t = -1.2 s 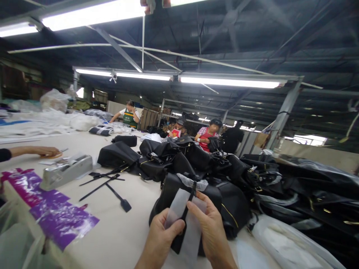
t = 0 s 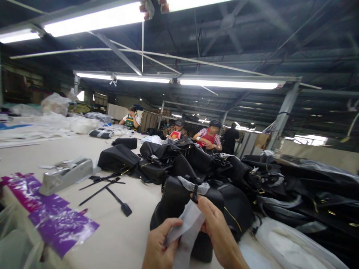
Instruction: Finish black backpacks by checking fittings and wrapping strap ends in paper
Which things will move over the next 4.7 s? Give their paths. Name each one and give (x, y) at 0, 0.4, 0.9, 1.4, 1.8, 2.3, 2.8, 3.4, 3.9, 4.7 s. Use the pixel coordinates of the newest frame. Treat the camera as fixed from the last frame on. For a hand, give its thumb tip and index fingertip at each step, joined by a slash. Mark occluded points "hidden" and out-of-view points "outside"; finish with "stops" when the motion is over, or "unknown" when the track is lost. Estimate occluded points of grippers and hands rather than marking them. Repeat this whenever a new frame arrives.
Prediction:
left hand: (180, 236)/(184, 228) (183, 250)/(186, 221) (187, 237)/(185, 236) (188, 235)/(183, 234) (189, 234)/(185, 232) (190, 236)/(186, 232) (185, 238)/(182, 239) unknown
right hand: (195, 199)/(188, 197) (186, 210)/(187, 196) (188, 212)/(187, 199) (198, 203)/(191, 198) (189, 227)/(181, 222) (188, 216)/(177, 213) (188, 212)/(178, 213) unknown

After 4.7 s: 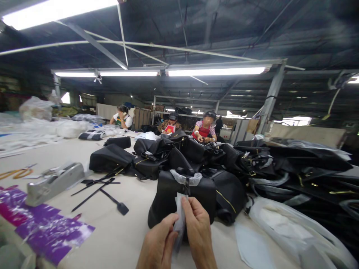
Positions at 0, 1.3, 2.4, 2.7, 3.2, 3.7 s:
white wrapping paper: (179, 220) (178, 232) (180, 239) (180, 234) stops
left hand: (173, 232)/(179, 218) (178, 256)/(182, 229) (189, 220)/(181, 229) (187, 217)/(179, 226) (187, 218)/(184, 225) (188, 220)/(181, 225)
right hand: (183, 196)/(182, 211) (178, 212)/(180, 220) (182, 206)/(188, 220) (189, 209)/(188, 225) (188, 213)/(184, 221) (182, 214)/(177, 220)

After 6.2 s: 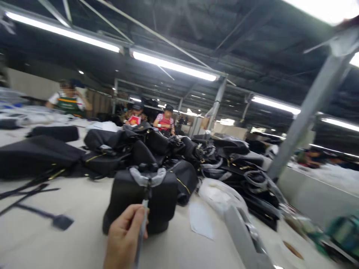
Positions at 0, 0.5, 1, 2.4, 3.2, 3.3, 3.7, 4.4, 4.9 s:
white wrapping paper: (141, 232) (134, 220) (136, 221) (131, 239) (134, 229) (134, 229) (137, 224) (137, 226) (134, 237)
left hand: (143, 208)/(144, 215) (135, 207)/(142, 221) (136, 216)/(139, 233) (136, 215)/(138, 226) (134, 217)/(127, 210) (134, 218)/(131, 212) (135, 221)/(140, 218) (140, 224)/(143, 219) (139, 218)/(139, 222)

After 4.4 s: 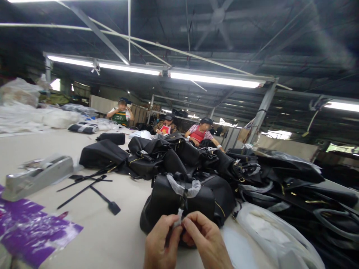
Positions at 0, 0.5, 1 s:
white wrapping paper: (177, 228) (175, 237) (176, 246)

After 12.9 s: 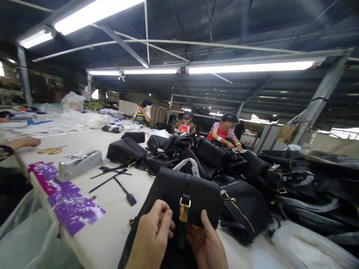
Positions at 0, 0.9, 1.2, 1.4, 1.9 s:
black backpack with gold buckle: (178, 220) (176, 224) (176, 225) (176, 227) (177, 230)
left hand: (173, 211)/(173, 222) (184, 210)/(182, 214) (183, 213)/(182, 223) (178, 220)/(176, 231) unknown

